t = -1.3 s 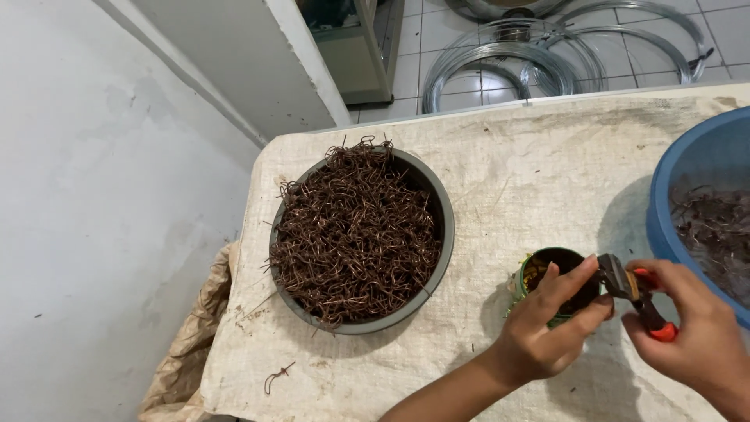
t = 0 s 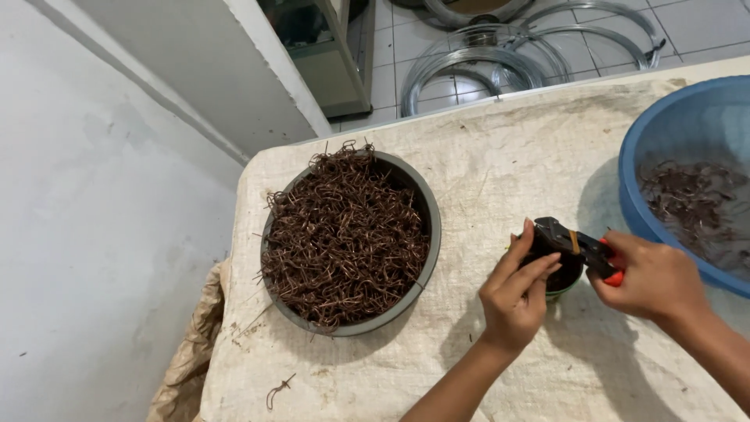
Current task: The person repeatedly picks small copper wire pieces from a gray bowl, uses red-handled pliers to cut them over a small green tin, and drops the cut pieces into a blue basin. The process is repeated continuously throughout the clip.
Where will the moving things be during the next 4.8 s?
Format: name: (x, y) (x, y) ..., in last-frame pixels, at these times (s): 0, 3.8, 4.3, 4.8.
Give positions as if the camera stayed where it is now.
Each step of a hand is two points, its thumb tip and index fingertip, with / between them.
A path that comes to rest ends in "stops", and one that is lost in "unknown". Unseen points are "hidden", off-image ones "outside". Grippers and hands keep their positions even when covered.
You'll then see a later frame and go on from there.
red-handled pliers: (592, 253) hidden (630, 273) (655, 288)
small copper wire piece: hidden (309, 177) (391, 179) (551, 229)
left hand: (546, 265)/(553, 252) (299, 180)/(301, 173) (391, 181)/(389, 177) (543, 207)/(540, 201)

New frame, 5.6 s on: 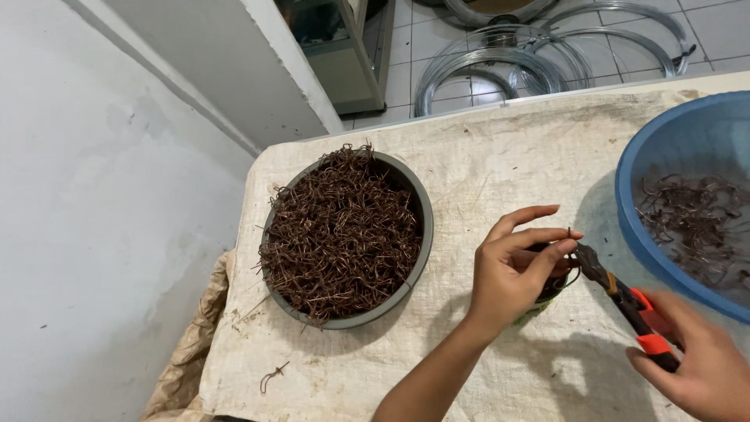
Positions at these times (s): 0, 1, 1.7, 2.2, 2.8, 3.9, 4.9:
red-handled pliers: (628, 307) (606, 300) (618, 299) (613, 304) (618, 316) (625, 319) (612, 316)
small copper wire piece: (572, 258) (567, 272) (561, 280) (567, 281) (543, 250) (542, 262) (551, 271)
left hand: (570, 246)/(575, 237) (565, 291)/(562, 270) (549, 287)/(544, 262) (571, 290)/(562, 259) (546, 280)/(539, 246) (544, 282)/(543, 254) (537, 283)/(546, 277)
right hand: (627, 351)/(631, 295) (589, 335)/(590, 312) (597, 332)/(605, 300) (599, 336)/(608, 303) (602, 355)/(621, 311) (609, 357)/(615, 321) (585, 353)/(606, 285)

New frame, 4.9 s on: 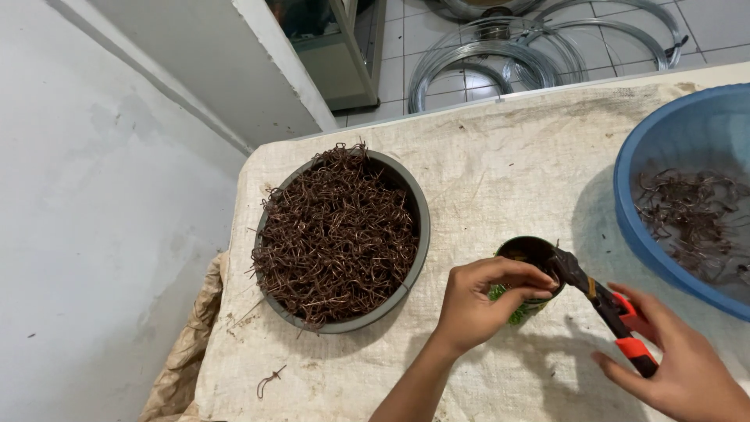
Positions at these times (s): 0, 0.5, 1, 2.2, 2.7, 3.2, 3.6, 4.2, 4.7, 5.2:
red-handled pliers: (614, 316) (612, 309) (606, 307) (600, 295) (594, 287) (599, 289) (635, 282) (649, 264) (621, 268) (623, 272)
small copper wire piece: (554, 275) (553, 279) (546, 275) (538, 275) (534, 271) (533, 264) (521, 257) (523, 259) (524, 260) (533, 257)
left hand: (540, 288)/(549, 282) (547, 294)/(552, 287) (537, 293)/(544, 286) (535, 302)/(541, 291) (527, 293)/(536, 283) (523, 290)/(532, 279) (515, 282)/(518, 271) (524, 284)/(523, 275) (525, 284)/(523, 275) (532, 281)/(531, 269)
right hand: (588, 355)/(608, 285) (616, 342)/(623, 300) (599, 338)/(612, 299) (599, 321)/(611, 283) (611, 311)/(611, 284) (609, 320)/(611, 286) (661, 329)/(585, 299) (715, 247)/(576, 274) (701, 244)/(578, 286) (674, 282)/(578, 285)

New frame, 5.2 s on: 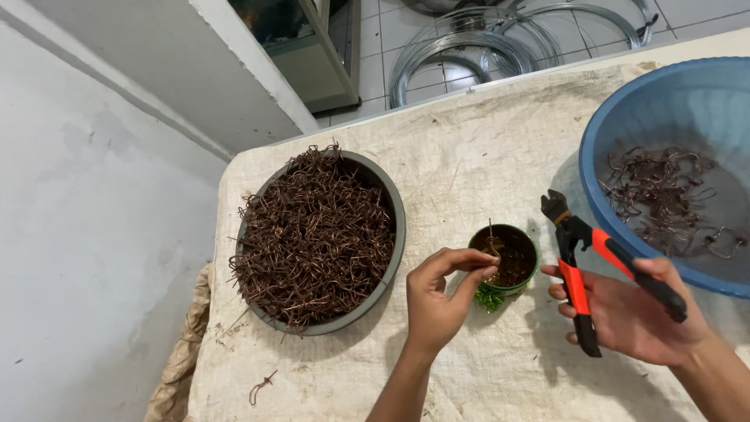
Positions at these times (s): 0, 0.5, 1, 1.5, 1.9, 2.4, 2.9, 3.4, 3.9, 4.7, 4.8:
red-handled pliers: (586, 253) (589, 270) (610, 287) (596, 262) (594, 255) (596, 257) (595, 261) (593, 279) (573, 310) (556, 310) (556, 310)
small copper wire piece: (493, 246) (565, 248) hidden hidden hidden hidden hidden hidden hidden hidden hidden
small copper wire piece: hidden hidden hidden hidden hidden (346, 245) (457, 207) (475, 201) (487, 199) (491, 204) (497, 205)
left hand: (494, 270)/(492, 258) (561, 257)/(565, 245) (651, 277)/(674, 246) (381, 234)/(372, 206) (358, 252)/(340, 237) (342, 259)/(336, 247) (455, 239)/(454, 219) (484, 216)/(479, 207) (494, 223)/(488, 209) (503, 218)/(492, 219) (507, 220)/(496, 221)
right hand: (630, 260)/(546, 269) (621, 282)/(555, 293) (647, 281)/(567, 286) (630, 258)/(562, 286) (583, 288)/(559, 285) (582, 280)/(561, 285) (583, 291)/(558, 293) (609, 311)/(566, 295) (579, 324)/(578, 309) (548, 312)/(530, 329) (546, 311)/(530, 329)

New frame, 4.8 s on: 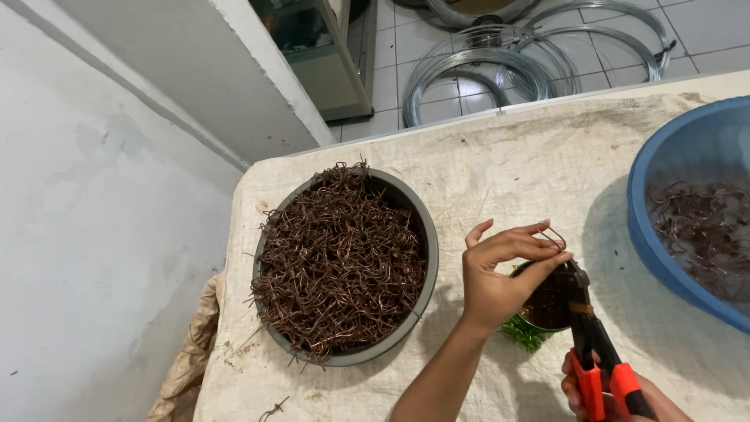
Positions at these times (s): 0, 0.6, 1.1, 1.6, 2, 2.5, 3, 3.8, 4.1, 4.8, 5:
red-handled pliers: (594, 346) (610, 340) (624, 343) (628, 347) (619, 346) (619, 344) (622, 343) (625, 334) (624, 335) (630, 334) (627, 341)
small copper wire piece: (555, 241) (539, 248) (564, 284) (561, 260) hidden hidden hidden hidden hidden hidden hidden
left hand: (566, 258)/(554, 258) (540, 272)/(534, 212) (551, 288)/(562, 276) (545, 265)/(559, 246) (543, 268)/(567, 255) (547, 269)/(575, 260) (549, 269)/(577, 261) (556, 266)/(584, 264) (556, 266)/(583, 264) (558, 268)/(578, 261) (554, 273)/(577, 270)
right hand: (582, 346)/(565, 364) (627, 401)/(593, 367) (656, 406)/(619, 357) (631, 353)/(606, 364) (619, 370)/(593, 366) (636, 389)/(593, 354) (643, 399)/(602, 356) (630, 378)/(602, 348) (619, 363)/(601, 353) (612, 374)/(608, 356) (611, 380)/(613, 374)

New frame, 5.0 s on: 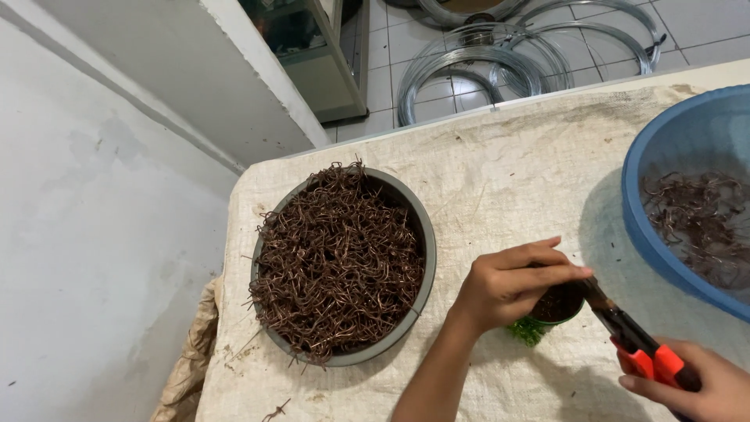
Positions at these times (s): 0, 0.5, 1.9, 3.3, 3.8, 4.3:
red-handled pliers: (630, 338) (618, 337) (619, 307) (611, 309) (611, 301) (610, 311)
left hand: (557, 271)/(580, 268) (554, 275)/(575, 269) (702, 247)/outside (392, 292)/(395, 275) (354, 278)/(358, 254) (459, 257)/(463, 240)
right hand: (615, 377)/(617, 371) (603, 370)/(623, 393) (601, 330)/(623, 307) (583, 335)/(634, 313) (608, 296)/(585, 314) (579, 333)/(605, 335)

